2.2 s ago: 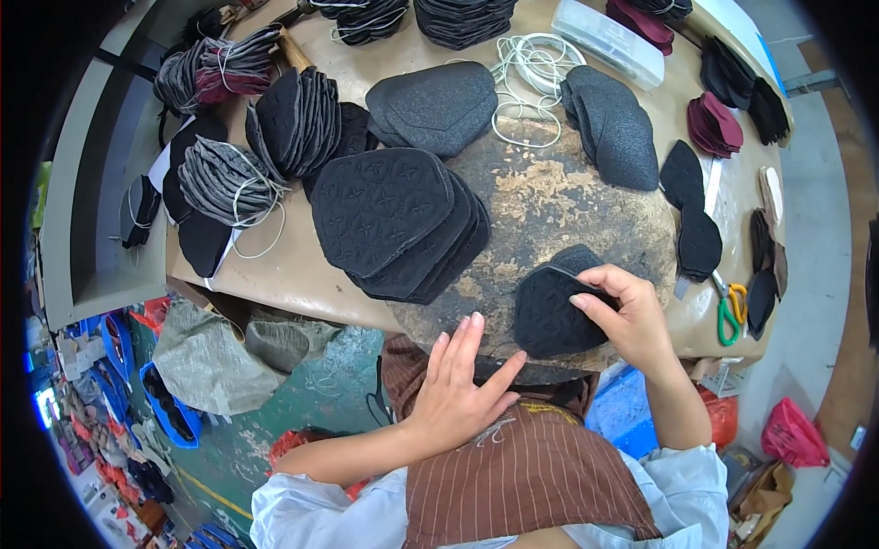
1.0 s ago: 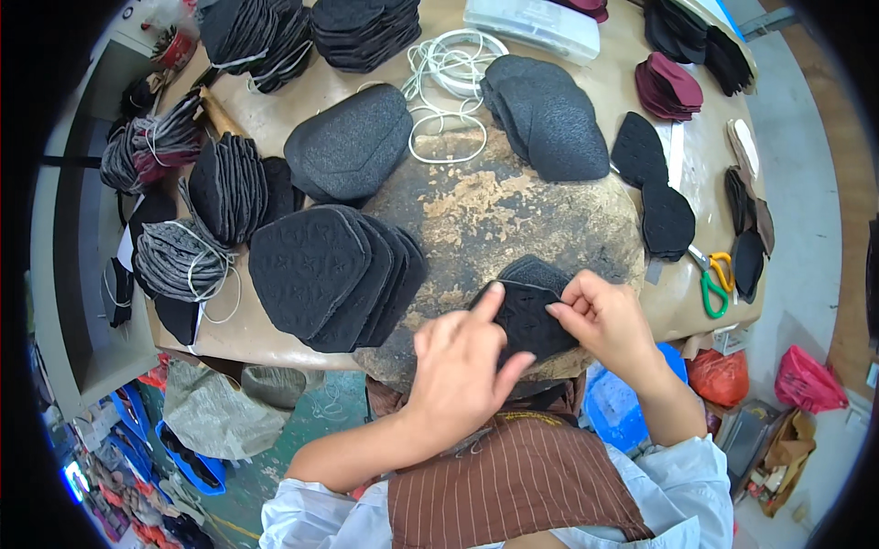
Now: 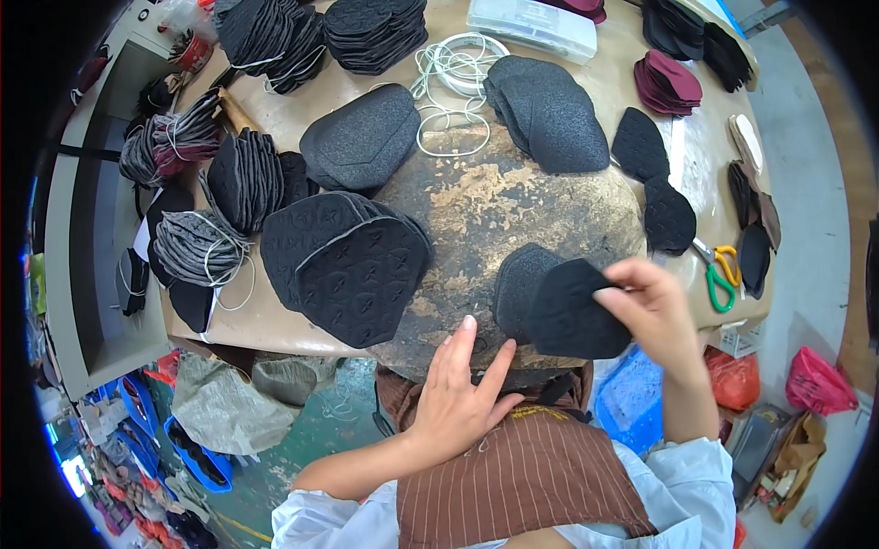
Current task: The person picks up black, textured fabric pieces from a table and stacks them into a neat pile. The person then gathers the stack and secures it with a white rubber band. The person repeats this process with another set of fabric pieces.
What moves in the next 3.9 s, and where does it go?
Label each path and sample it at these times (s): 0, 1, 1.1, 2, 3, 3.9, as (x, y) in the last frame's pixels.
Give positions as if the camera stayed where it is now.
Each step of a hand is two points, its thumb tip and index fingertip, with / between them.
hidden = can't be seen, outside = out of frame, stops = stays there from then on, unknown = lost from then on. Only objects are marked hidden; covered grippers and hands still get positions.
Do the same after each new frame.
black embossed fabric piece: (577, 310) (549, 300) (548, 301) (362, 274) stops
black embossed fabric piece: (669, 217) (669, 217) (669, 217) (661, 213) (551, 294) (565, 293)
left hand: (513, 397)/(511, 345) (525, 396)/(520, 341) (533, 389)/(522, 341) (489, 365)/(496, 312) (515, 386)/(512, 339) (563, 337)/(540, 297)
right hand: (606, 293)/(605, 278) (559, 284)/(565, 282) (562, 289)/(572, 286) (667, 222)/(684, 188) (567, 276)/(565, 267) (577, 289)/(597, 286)

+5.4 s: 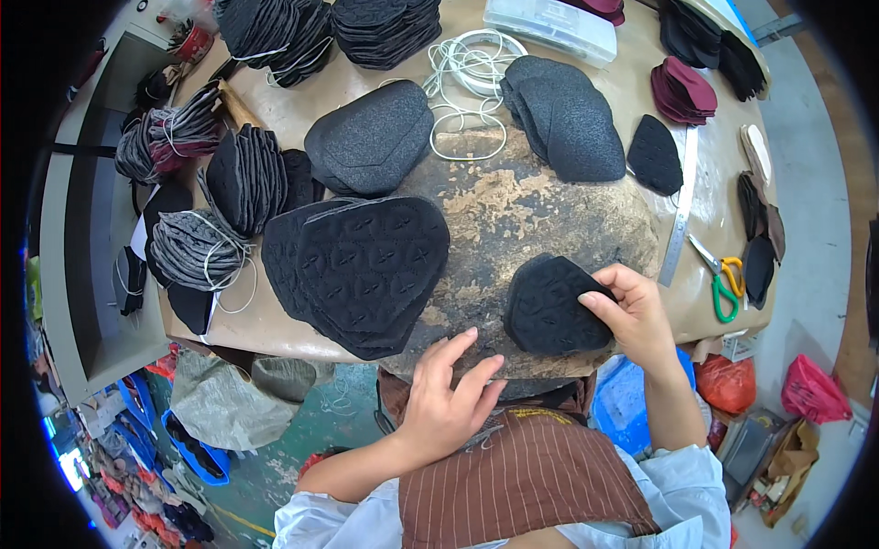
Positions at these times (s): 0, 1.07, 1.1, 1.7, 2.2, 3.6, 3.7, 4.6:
black embossed fabric piece: (562, 307) (558, 312) (557, 311) (454, 328) (351, 291) hidden hidden hidden
black embossed fabric piece: (655, 155) (655, 155) (655, 155) (655, 155) (709, 163) (387, 242) (387, 242) hidden
dark grey leather piece: (559, 302) (559, 302) (559, 302) (559, 302) (559, 302) (565, 274) (576, 257) (388, 101)
left hand: (494, 384)/(495, 360) (545, 389)/(527, 341) (552, 381)/(532, 334) (435, 310)/(361, 235) (512, 373)/(456, 314) (273, 316)/(262, 278) (272, 309)/(275, 273) (336, 262)/(313, 225)
right hand: (585, 299)/(585, 292) (576, 302)/(585, 297) (580, 304)/(591, 298) (655, 235)/(661, 216) (685, 172)/(697, 159) (567, 296)/(542, 257) (582, 282)/(553, 242) (422, 303)/(372, 184)

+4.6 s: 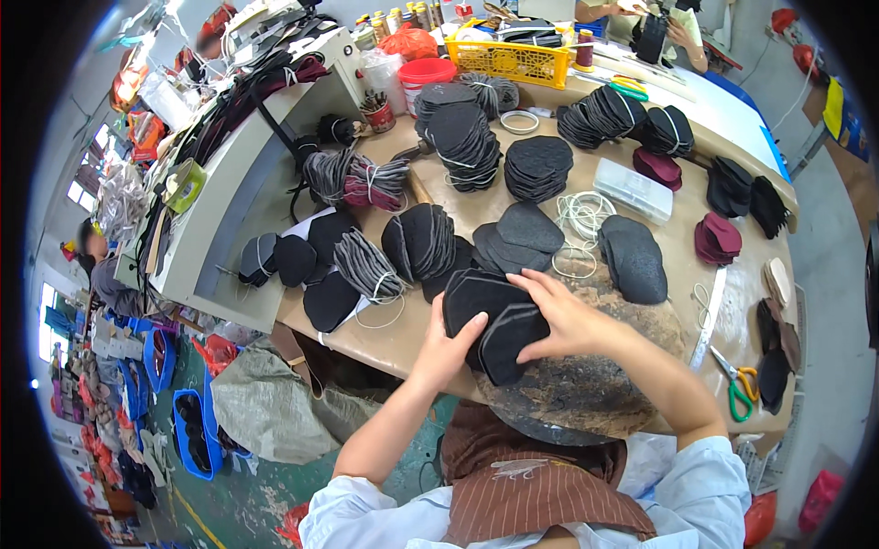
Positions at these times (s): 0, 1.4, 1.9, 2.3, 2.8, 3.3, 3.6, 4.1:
stack of black fabric pieces: (494, 324) (546, 358) (558, 365) (561, 372) (517, 349) (531, 336) (544, 331) (582, 364)
white rubber band: (700, 298) (700, 298) (700, 298) (700, 298) (694, 311) (687, 323) (593, 360) hidden
left hand: (480, 314)/(463, 289) (515, 365)/(524, 313) (545, 424)/(532, 321) (554, 423)/(529, 327) (497, 347)/(502, 319) (513, 332)/(517, 314) (508, 321)/(536, 308) (526, 341)/(574, 341)
right hand: (525, 358)/(517, 273) (549, 409)/(571, 315) (556, 421)/(573, 321) (555, 423)/(570, 322) (683, 295)/(688, 281) (687, 310)/(687, 316) (617, 333)/(603, 315) (577, 403)/(584, 309)

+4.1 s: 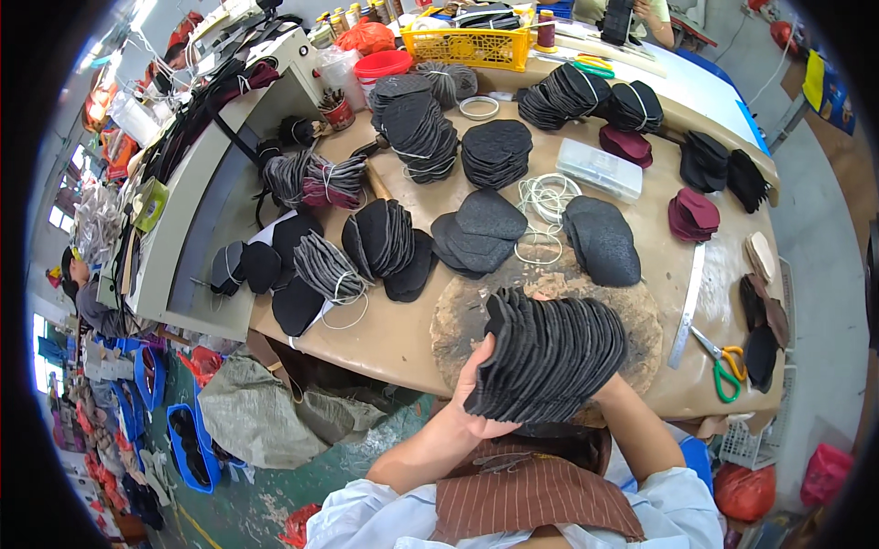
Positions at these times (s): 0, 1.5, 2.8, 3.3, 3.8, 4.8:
stack of black fabric pieces: (545, 357) (547, 361) (529, 334) (535, 334) (566, 348) (689, 266)
white rubber band: hidden (570, 351) (529, 344) (530, 338) (557, 355) (698, 259)
left hand: (487, 335)/(538, 331) (538, 380)/(527, 320) (492, 321)/(527, 316) (522, 341)/(502, 309) (553, 365)/(543, 321) (492, 142)/(483, 158)
right hand: (545, 396)/(548, 297) (565, 340)/(545, 311) (581, 332)/(565, 316) (606, 349)/(604, 294) (586, 354)/(595, 295) (727, 283)/(746, 265)

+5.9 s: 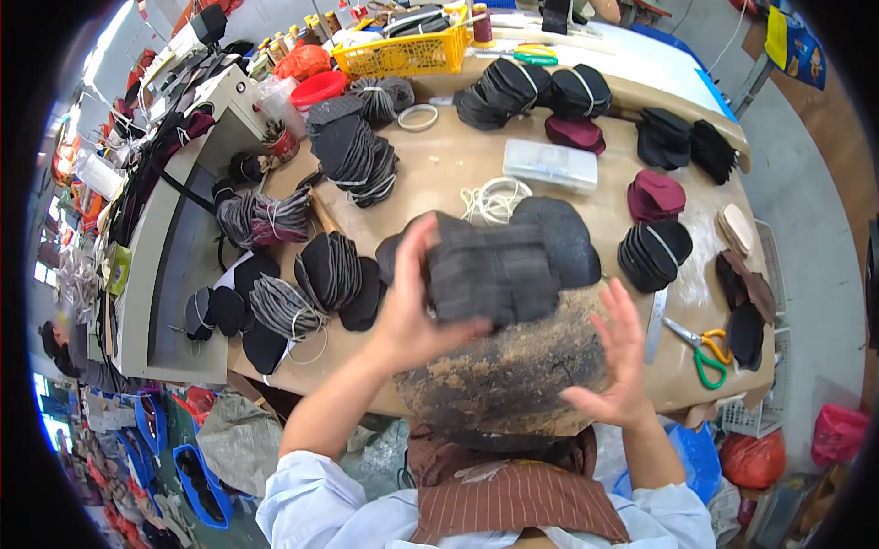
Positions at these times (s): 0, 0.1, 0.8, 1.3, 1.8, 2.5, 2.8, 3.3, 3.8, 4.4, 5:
stack of black fabric pieces: (654, 255) (654, 255) (654, 255) (654, 255) (654, 255) (654, 255) (654, 255) (654, 255) (654, 255) (654, 255) (653, 284)
stack of black fabric pieces: (492, 277) (488, 363) (484, 363) (415, 356) (505, 364) (459, 295) (533, 388) (588, 346) (657, 363) (706, 241) (668, 351)
white rubber band: (477, 262) (477, 262) (480, 262) (530, 300) (593, 349) (523, 320) (558, 374) (598, 339) (674, 371) (706, 241) (671, 342)
left hand: (477, 320)/(430, 216) (475, 390)/(437, 302) (483, 391)/(455, 327) (379, 361)/(410, 318) (457, 352)/(503, 333) (444, 309)/(439, 273) (528, 416)/(526, 360) (582, 361)/(563, 307) (640, 400)/(651, 273) (640, 185)/(614, 188) (628, 378)/(618, 249)
right hand: (563, 389)/(611, 297) (514, 410)/(556, 306) (505, 302)/(502, 274) (479, 314)/(484, 312) (594, 380)/(560, 283) (635, 389)/(590, 308) (535, 388)/(533, 314) (662, 342)/(605, 303) (656, 398)/(675, 330) (736, 238)/(711, 221) (688, 353)/(685, 272)

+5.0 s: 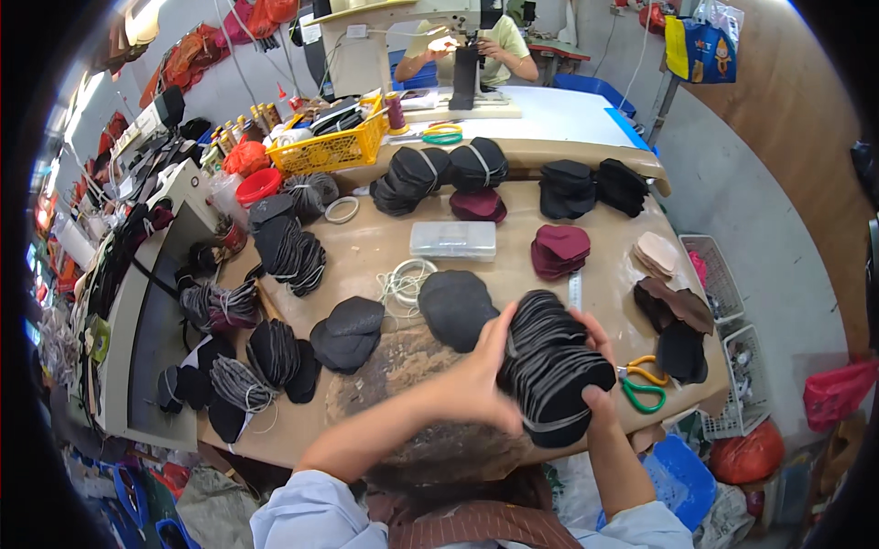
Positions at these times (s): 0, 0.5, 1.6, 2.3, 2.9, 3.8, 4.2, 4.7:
stack of black fabric pieces: (541, 334) (449, 396) (330, 414) (384, 413) (407, 436) (389, 370) (375, 349) (370, 179)
stack of black fabric pieces: (563, 391) (476, 448) (282, 468) (316, 464) (333, 474) (387, 420) (423, 341) (374, 154)
white rubber band: hidden (454, 415) (326, 405) (392, 409) (423, 437) hidden hidden hidden
white rubber band: (566, 383) (493, 464) (306, 488) (342, 496) (361, 512) (398, 412) (420, 356) hidden
white rubber band: hidden hidden (402, 282) hidden hidden (398, 397) (397, 348) (363, 158)
left hand: (529, 421)/(512, 307) (490, 498)/(401, 408) (283, 473)/(295, 415) (317, 463)/(338, 404) (330, 471)/(353, 412) (363, 399)/(399, 395) (386, 396)/(349, 336) (342, 405)/(318, 368)
right hand: (582, 390)/(580, 315) (521, 445)/(485, 388) (414, 276)/(416, 274) (376, 400)/(383, 405) (406, 398)/(398, 403) (462, 391)/(448, 379) (450, 356)/(413, 347) (378, 161)/(398, 183)

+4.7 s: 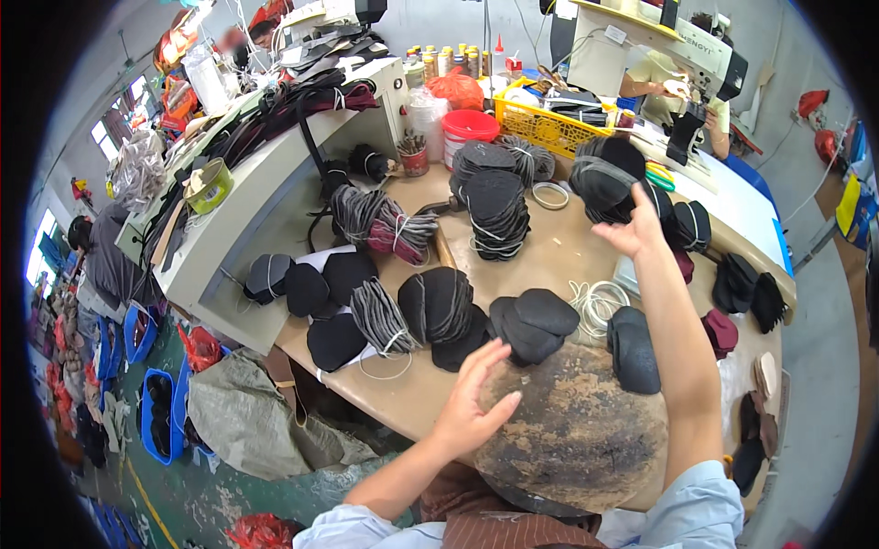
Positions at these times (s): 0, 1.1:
stack of black fabric pieces: (600, 189) (552, 193)
stack of black fabric pieces: (611, 169) (521, 169)
white rubber band: (604, 167) (542, 202)
left hand: (518, 399)/(508, 351) (507, 409)/(507, 388)
right hand: (628, 183)/(618, 206) (497, 183)/(479, 199)

